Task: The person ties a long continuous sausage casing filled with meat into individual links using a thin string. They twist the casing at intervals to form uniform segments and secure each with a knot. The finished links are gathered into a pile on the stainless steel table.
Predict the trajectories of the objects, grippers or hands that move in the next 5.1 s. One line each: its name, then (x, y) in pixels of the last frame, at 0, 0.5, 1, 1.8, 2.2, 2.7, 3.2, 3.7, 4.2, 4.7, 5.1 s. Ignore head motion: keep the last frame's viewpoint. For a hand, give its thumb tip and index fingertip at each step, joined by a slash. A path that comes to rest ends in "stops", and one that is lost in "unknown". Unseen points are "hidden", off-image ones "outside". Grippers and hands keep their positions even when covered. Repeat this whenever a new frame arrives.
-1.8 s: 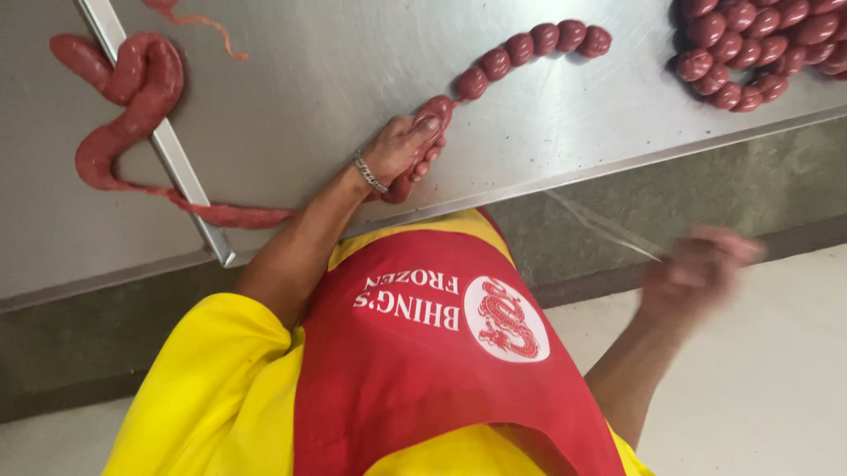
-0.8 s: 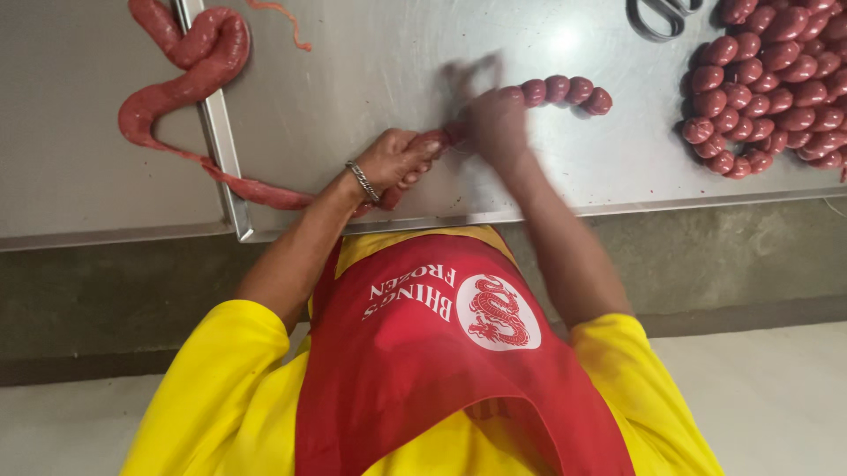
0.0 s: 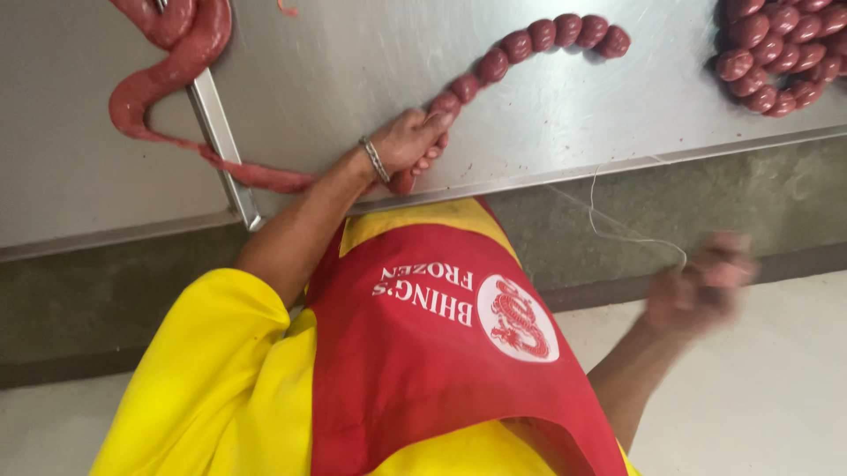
long partly linked red sausage: (402, 181) (395, 174) (410, 166) (362, 165) (363, 151) (357, 168) (305, 178) (326, 162) (365, 152) (390, 148) (414, 146)
thin white string: (635, 239) (560, 233) (610, 295) hidden hidden hidden hidden hidden hidden hidden hidden
left hand: (448, 115)/(436, 147) (408, 98)/(404, 111) (434, 102)/(436, 117) (429, 98)/(417, 90) (363, 152)/(325, 117) (308, 188)/(290, 169) (227, 187)/(204, 174) (194, 153)/(203, 173) (113, 101)/(144, 153) (129, 107)/(150, 151) (95, 116)/(128, 165)
right hand: (692, 260)/(672, 251) (533, 254)/(538, 262) (664, 279)/(675, 272) (547, 28)/outside (529, 136)/(530, 126) (381, 192)/(374, 154) (326, 190)/(312, 162) (233, 193)/(243, 180) (314, 184)/(317, 174) (315, 151)/(330, 149) (337, 148)/(363, 155)

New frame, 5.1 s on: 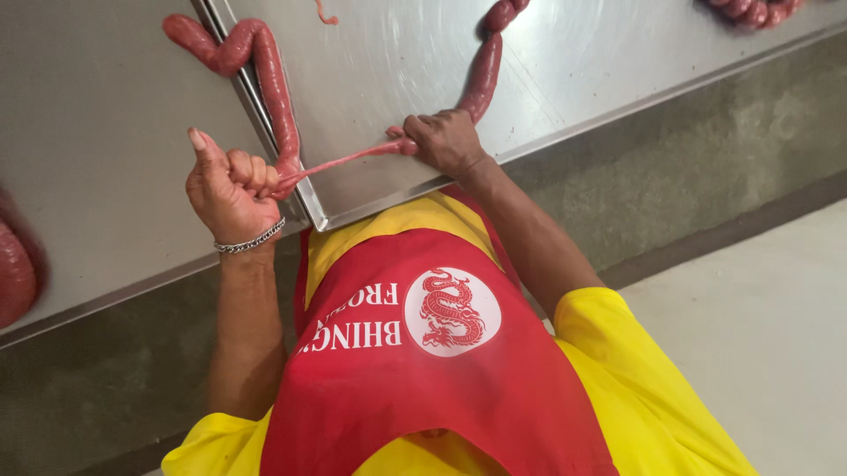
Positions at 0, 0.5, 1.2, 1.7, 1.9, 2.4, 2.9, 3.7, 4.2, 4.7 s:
long partly linked red sausage: (470, 108) (437, 113) (462, 126) (465, 137) (478, 130) (468, 150) (505, 147) (396, 183) (376, 187) (351, 223)
left hand: (190, 137)/(219, 182) (347, 162)/(353, 177) (300, 140)/(296, 128) (265, 112)/(283, 113) (340, 145)/(330, 143) (346, 213)/(349, 195) (390, 214)/(383, 162) (347, 162)/(367, 140) (329, 185)/(366, 168) (265, 177)/(299, 144)
right hand: (391, 133)/(416, 135) (451, 104)/(467, 100) (334, 158)/(327, 116) (350, 204)/(328, 179) (357, 182)/(315, 93) (370, 211)/(355, 184) (382, 199)/(364, 176) (355, 152)/(333, 109) (352, 157)/(323, 140) (280, 119)/(283, 116)

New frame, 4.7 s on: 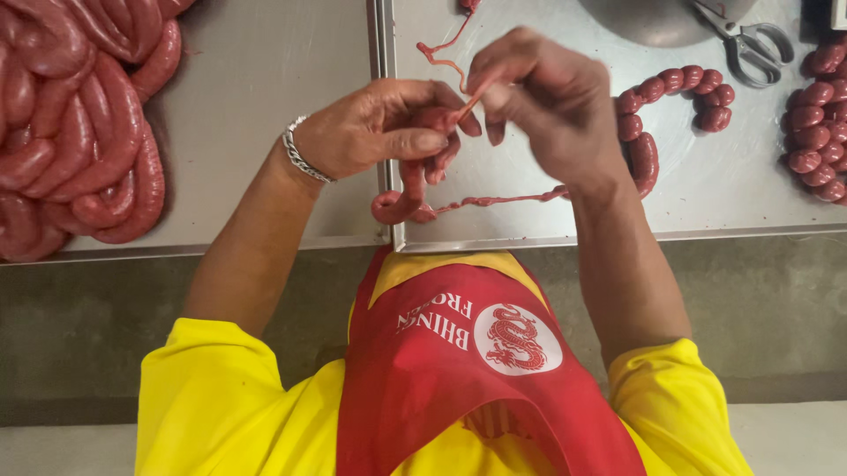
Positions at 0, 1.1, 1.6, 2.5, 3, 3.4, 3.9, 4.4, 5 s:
long partly linked red sausage: (490, 201) (502, 181) (442, 162) (449, 167) (460, 186) (480, 190) (457, 197) (468, 192) (504, 195)
left hand: (436, 142)/(465, 128) outside/(294, 28) (56, 108)/(60, 182) (46, 172)/(33, 228) unknown
right hand: (483, 95)/(479, 97) (313, 140)/(310, 109) (277, 204)/(290, 186) (352, 200)/(360, 189) (374, 207)/(383, 198) (410, 198)/(426, 197) (444, 191)/(457, 190) (460, 181)/(475, 185) (493, 179)/(509, 188)

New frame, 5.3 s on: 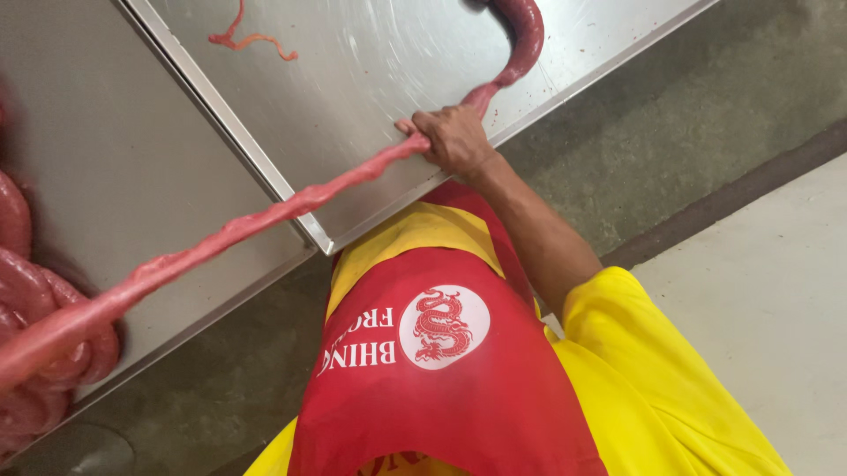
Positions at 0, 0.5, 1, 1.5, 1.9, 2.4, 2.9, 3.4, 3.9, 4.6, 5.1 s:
long partly linked red sausage: (400, 151) (433, 151) (429, 135) (436, 146) (331, 221) (305, 245) (349, 214) (354, 210) (343, 214) (340, 228) (343, 204)
thin white string: hidden hidden hidden hidden (602, 122) (462, 118) (504, 120) (578, 123) (604, 165) (617, 90) (610, 93)
left hand: (108, 309)/(94, 324) (149, 272)/(131, 280) (193, 156)/(165, 151) (404, 147)/(378, 105) (295, 241)/(292, 243) (357, 170)/(338, 162) (355, 144)/(364, 153) (353, 136)/(371, 161) (331, 146)/(353, 160) (334, 153)/(349, 170) (334, 141)/(355, 160)
right hand: (401, 135)/(426, 141) (433, 120)/(463, 130) (464, 155)/(476, 97) (535, 110)/(537, 116) (702, 79)/(682, 83) (491, 80)/(512, 17) (422, 3)/outside (605, 141)/(590, 128) (571, 198)/(574, 204) (378, 92)/(369, 84) (697, 85)/(682, 73)

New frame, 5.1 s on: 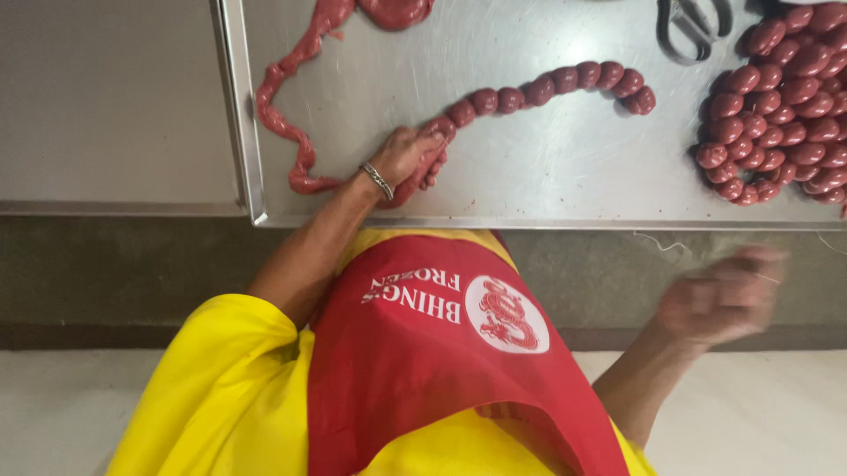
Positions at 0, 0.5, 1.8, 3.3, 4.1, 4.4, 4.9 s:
long partly linked red sausage: (402, 192) (424, 196) (403, 221) (398, 209) (405, 205) (416, 185) (399, 211)
thin white string: (668, 246) (647, 314) (673, 248) hidden hidden (620, 245) (631, 256)
left hand: (437, 140)/(439, 164) (434, 143)/(455, 159) (429, 165)/(435, 172) (413, 167)/(422, 183) (423, 166)/(430, 185) (422, 157)/(420, 191) (421, 160)/(423, 181)
right hand: (725, 275)/(725, 263) (572, 302)/(566, 309) (444, 224)/(419, 179) (629, 182)/(656, 150) (431, 226)/(404, 190) (506, 233)/(491, 224) (688, 282)/(679, 276)

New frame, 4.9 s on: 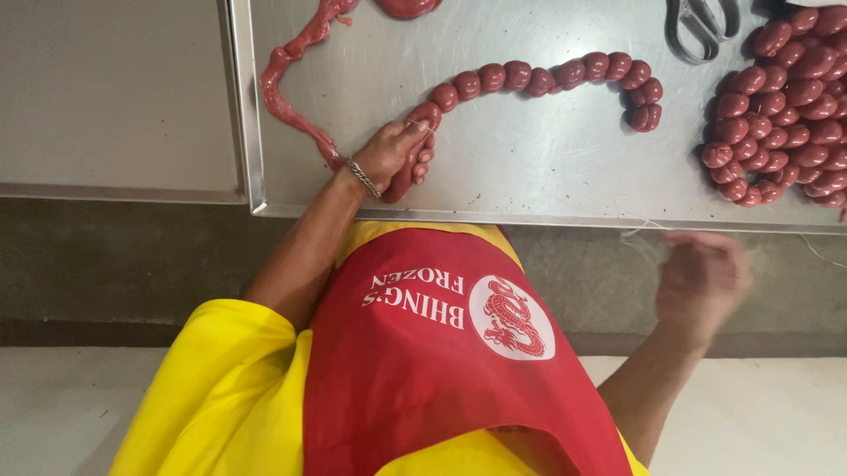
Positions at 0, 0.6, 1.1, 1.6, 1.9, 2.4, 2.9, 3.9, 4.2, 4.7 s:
long partly linked red sausage: (401, 178) (396, 176) (413, 190) (438, 180) (431, 180) (425, 195) (437, 193) (422, 153) (411, 153) (438, 155)
thin white string: (641, 230) (619, 259) hidden hidden hidden (681, 274) (668, 268) (632, 250) (608, 259) hidden
left hand: (426, 123)/(427, 147) (406, 127)/(399, 137) (426, 149)/(427, 160) (441, 136)/(451, 141) (438, 136)/(436, 145) (427, 138)/(428, 149) (451, 154)/(454, 174) (431, 133)/(435, 152) (413, 128)/(419, 143) (443, 160)/(456, 153)
right hand: (698, 258)/(688, 251) (583, 281)/(578, 290) (599, 142)/(631, 109) (478, 188)/(465, 143) (626, 209)/(622, 203) (635, 290)/(626, 299) (638, 164)/(669, 130) (665, 267)/(648, 264) (614, 309)/(604, 309) (673, 183)/(683, 158)

